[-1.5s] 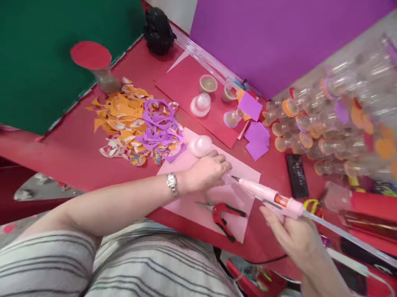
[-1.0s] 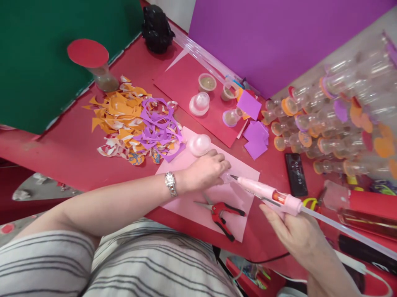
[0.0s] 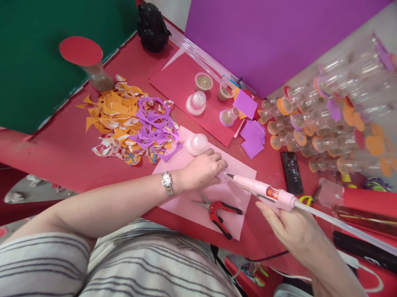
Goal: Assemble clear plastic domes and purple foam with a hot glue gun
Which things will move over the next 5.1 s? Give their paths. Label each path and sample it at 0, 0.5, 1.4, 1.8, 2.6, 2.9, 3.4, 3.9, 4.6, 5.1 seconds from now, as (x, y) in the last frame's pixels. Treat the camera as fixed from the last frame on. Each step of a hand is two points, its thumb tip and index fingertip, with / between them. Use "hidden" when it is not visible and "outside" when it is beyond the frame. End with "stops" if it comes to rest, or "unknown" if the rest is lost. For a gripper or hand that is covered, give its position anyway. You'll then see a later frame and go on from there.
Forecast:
pink hot glue gun: (265, 194) (263, 192) (257, 186) (255, 185) (274, 196) (284, 203) (334, 199) (304, 177) (278, 185) (270, 183)
clear plastic dome: (223, 175) (222, 175) (223, 176) (223, 176) (230, 173) (231, 176) (233, 172) (248, 152) (260, 155) (262, 162)
left hand: (220, 180)/(221, 170) (220, 180)/(221, 171) (222, 180)/(222, 171) (225, 178)/(222, 171) (228, 183)/(233, 170) (227, 181)/(228, 173) (240, 186)/(241, 166) (251, 163)/(243, 140) (269, 166)/(257, 146) (270, 177)/(259, 153)
right hand: (260, 205)/(262, 211) (259, 203)/(263, 213) (254, 199)/(259, 205) (251, 198)/(259, 201) (261, 204)/(261, 208) (274, 214)/(273, 219) (316, 206)/(292, 207) (302, 183)/(274, 184) (268, 190)/(255, 202) (258, 188)/(248, 201)

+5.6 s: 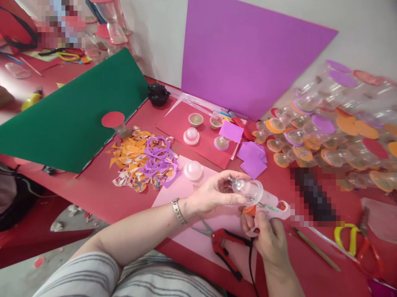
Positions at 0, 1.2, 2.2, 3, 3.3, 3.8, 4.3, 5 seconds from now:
pink hot glue gun: (269, 204) (266, 206) (270, 221) (266, 209) (267, 216) (264, 207) (267, 204) (287, 205)
clear plastic dome: (247, 189) (246, 194) (251, 195) (252, 196) (248, 197) (244, 194) (235, 185) (225, 173)
left hand: (251, 204)/(247, 182) (258, 207)/(254, 184) (245, 197)/(262, 194) (257, 214)/(259, 183) (254, 216)/(262, 192) (250, 210)/(257, 184) (246, 201)/(245, 177) (234, 184)/(234, 163)
right hand: (254, 211)/(253, 231) (249, 212)/(249, 232) (246, 218)/(246, 214) (253, 215)/(250, 237) (243, 218)/(240, 223) (248, 216)/(248, 236) (254, 212)/(254, 235) (278, 211)/(268, 233)

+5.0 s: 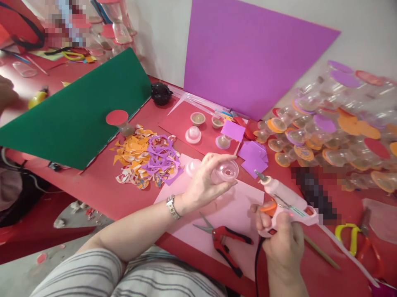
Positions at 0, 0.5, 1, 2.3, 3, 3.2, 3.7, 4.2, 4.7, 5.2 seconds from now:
pink hot glue gun: (287, 202) (286, 201) (292, 197) (281, 196) (275, 193) (275, 194) (273, 194) (273, 194) (281, 202) (285, 202)
clear plastic dome: (226, 171) (236, 188) (218, 145) (209, 146) stops
clear plastic dome: hidden hidden hidden hidden (198, 160) (198, 159) (200, 156) (199, 146) (203, 150) (226, 195)
left hand: (236, 181)/(235, 160) (246, 206)/(244, 179) (215, 152)/(223, 139) (199, 146)/(198, 142) (192, 166)/(198, 156) (194, 164)/(199, 154) (198, 165)/(202, 150) (202, 156)/(198, 139) (204, 158)/(208, 145) (220, 204)/(228, 189)
right hand: (279, 208)/(269, 230) (277, 207)/(269, 228) (283, 204)/(271, 222) (270, 204)/(261, 216) (266, 201)/(261, 217) (265, 201)/(261, 217) (262, 202)/(257, 206) (261, 201)/(256, 209) (268, 211)/(261, 220) (272, 211)/(264, 219)

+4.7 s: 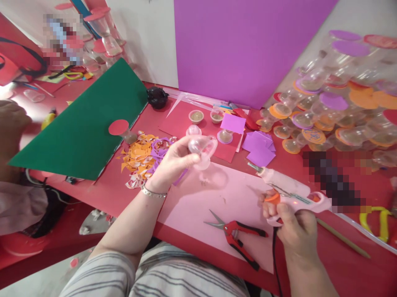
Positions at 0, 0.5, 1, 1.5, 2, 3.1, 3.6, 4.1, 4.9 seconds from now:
pink hot glue gun: (292, 191) (296, 191) (306, 200) (291, 211) (287, 206) (286, 204) (281, 203) (278, 202) (278, 201)
clear plastic dome: (203, 148) (234, 190) (231, 187) (234, 188) stops
left hand: (203, 156)/(207, 143) (229, 199)/(236, 183) (225, 193)/(227, 189) stops
right hand: (278, 202)/(272, 212) (282, 202)/(276, 211) (289, 211)/(288, 226) (277, 223)/(292, 239) (272, 219)/(292, 239) (274, 219)/(296, 241) (271, 215)/(290, 236) (269, 212)/(289, 231) (268, 213)/(289, 232)

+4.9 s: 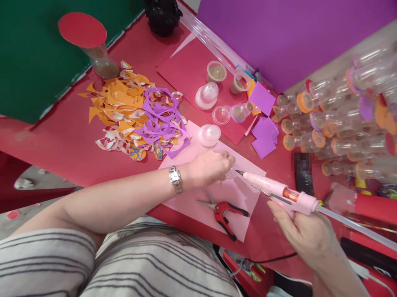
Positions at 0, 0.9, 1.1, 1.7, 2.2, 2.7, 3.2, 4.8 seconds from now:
pink hot glue gun: (279, 192) (279, 191) (279, 191) (278, 188) (277, 187) (274, 185) (271, 183) (266, 180)
right hand: (271, 203)/(277, 217) (271, 204)/(276, 210) (272, 203)/(277, 212) (273, 202)/(275, 206) (274, 201)/(277, 208) unknown

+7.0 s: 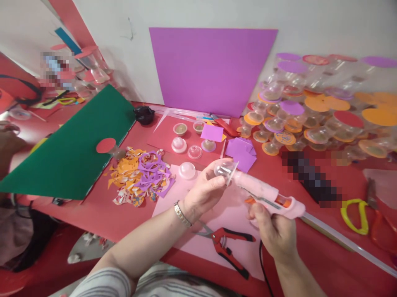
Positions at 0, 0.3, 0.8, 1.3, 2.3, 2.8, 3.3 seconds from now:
pink hot glue gun: (267, 196) (266, 194) (260, 191) (257, 190) (258, 192) (256, 198) (248, 195)
clear plastic dome: (226, 172) (226, 173) (227, 178) (227, 181) (232, 179) (225, 181) (230, 183)
left hand: (227, 180)/(230, 163) (230, 185)/(231, 167) (232, 193)/(232, 171) (233, 195)/(233, 176) (229, 190)/(233, 177) (226, 188)/(236, 181) (236, 198)/(235, 171)
right hand: (253, 204)/(251, 219) (251, 203)/(250, 219) (248, 200)/(251, 218) (247, 198)/(249, 217) (245, 197)/(244, 215) (236, 204)/(236, 211) (239, 198)/(238, 216)

